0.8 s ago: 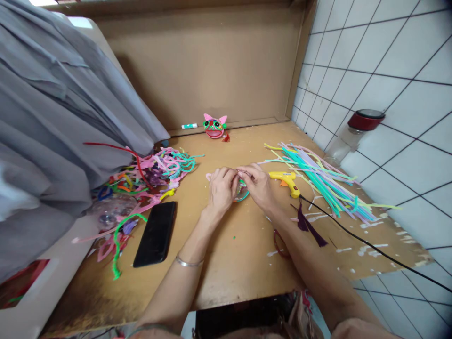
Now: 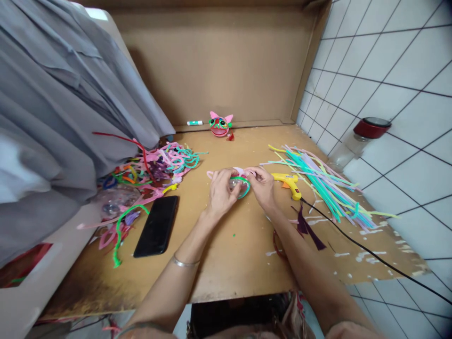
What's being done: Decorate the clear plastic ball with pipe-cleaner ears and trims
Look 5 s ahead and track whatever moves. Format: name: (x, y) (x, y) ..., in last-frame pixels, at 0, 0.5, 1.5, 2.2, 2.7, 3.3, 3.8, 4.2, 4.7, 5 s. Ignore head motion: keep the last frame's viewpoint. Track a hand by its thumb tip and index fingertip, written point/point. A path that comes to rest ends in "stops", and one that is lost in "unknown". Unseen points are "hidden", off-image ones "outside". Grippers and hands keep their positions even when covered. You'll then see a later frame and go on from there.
left hand: (241, 182)/(238, 177) (238, 179)/(241, 174) (240, 181)/(245, 173) (245, 189)/(250, 181) (244, 189)/(249, 182) (242, 189)/(245, 182) (243, 189)/(245, 184) (243, 188)/(243, 182) (237, 175)/(239, 173) (240, 172)/(241, 171)
right hand: (247, 172)/(243, 175) (243, 169)/(240, 171) (239, 169)/(239, 170) (248, 170)/(249, 172) (254, 171)/(255, 172) (253, 172)/(253, 175) (251, 171)/(252, 173) (248, 171)/(249, 173) (246, 168)/(246, 170) (242, 169)/(243, 170)

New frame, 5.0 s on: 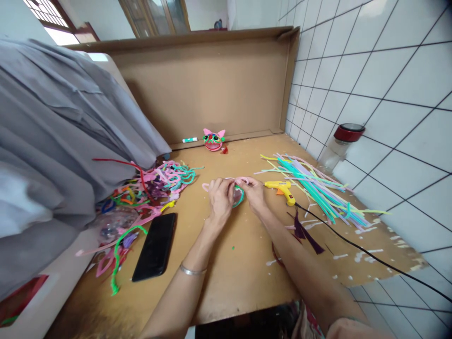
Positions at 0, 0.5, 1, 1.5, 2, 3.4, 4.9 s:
right hand: (236, 180)/(237, 182) (240, 181)/(242, 174) (244, 182)/(237, 176) (234, 193)/(240, 178) (234, 191)/(239, 179) (234, 176)/(227, 176) (270, 189)/(285, 189)

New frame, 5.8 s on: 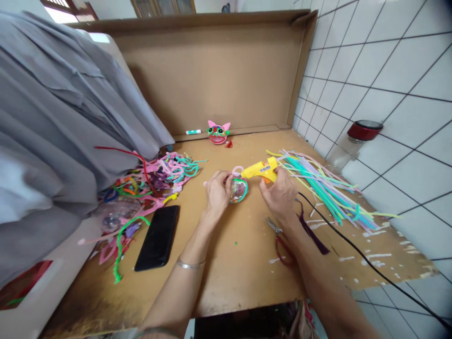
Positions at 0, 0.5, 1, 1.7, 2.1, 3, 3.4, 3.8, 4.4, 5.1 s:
yellow hot glue gun: (262, 169) (261, 170) (260, 171) (260, 170) (260, 170) (259, 170) (279, 170) (280, 185) (283, 187) (283, 187)
right hand: (263, 180)/(271, 172) (264, 180)/(270, 173) (263, 181)/(268, 173) (266, 180)/(266, 175) (267, 180)/(265, 176) (265, 181)/(265, 177) (277, 179)/(285, 174) (277, 189)/(288, 187) (237, 169)/(232, 168) (242, 173)/(237, 177)

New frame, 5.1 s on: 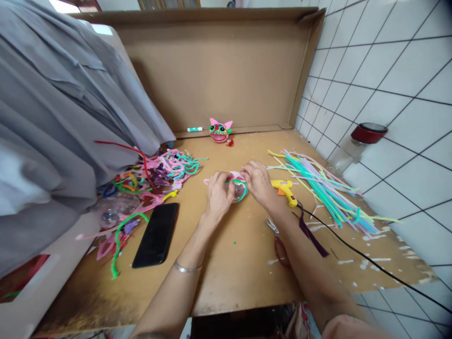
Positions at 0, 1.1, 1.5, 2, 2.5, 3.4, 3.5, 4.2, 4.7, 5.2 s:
right hand: (244, 172)/(238, 176) (239, 172)/(233, 177) (255, 171)/(253, 161) (242, 180)/(240, 182) (239, 179)/(237, 180) stops

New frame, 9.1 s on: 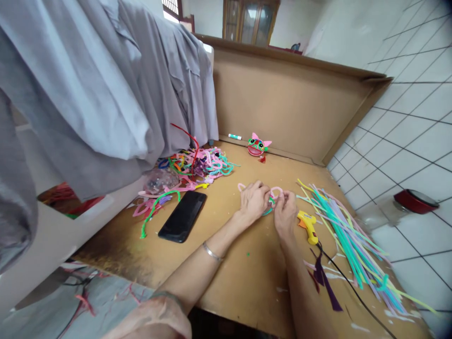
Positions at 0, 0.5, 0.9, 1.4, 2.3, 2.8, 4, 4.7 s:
right hand: (282, 194)/(279, 195) (283, 192)/(278, 196) (284, 193)/(280, 198) (282, 197)/(280, 196) (281, 195)/(275, 196) (270, 205)/(270, 203) (269, 199)/(269, 200) (283, 193)/(282, 188)

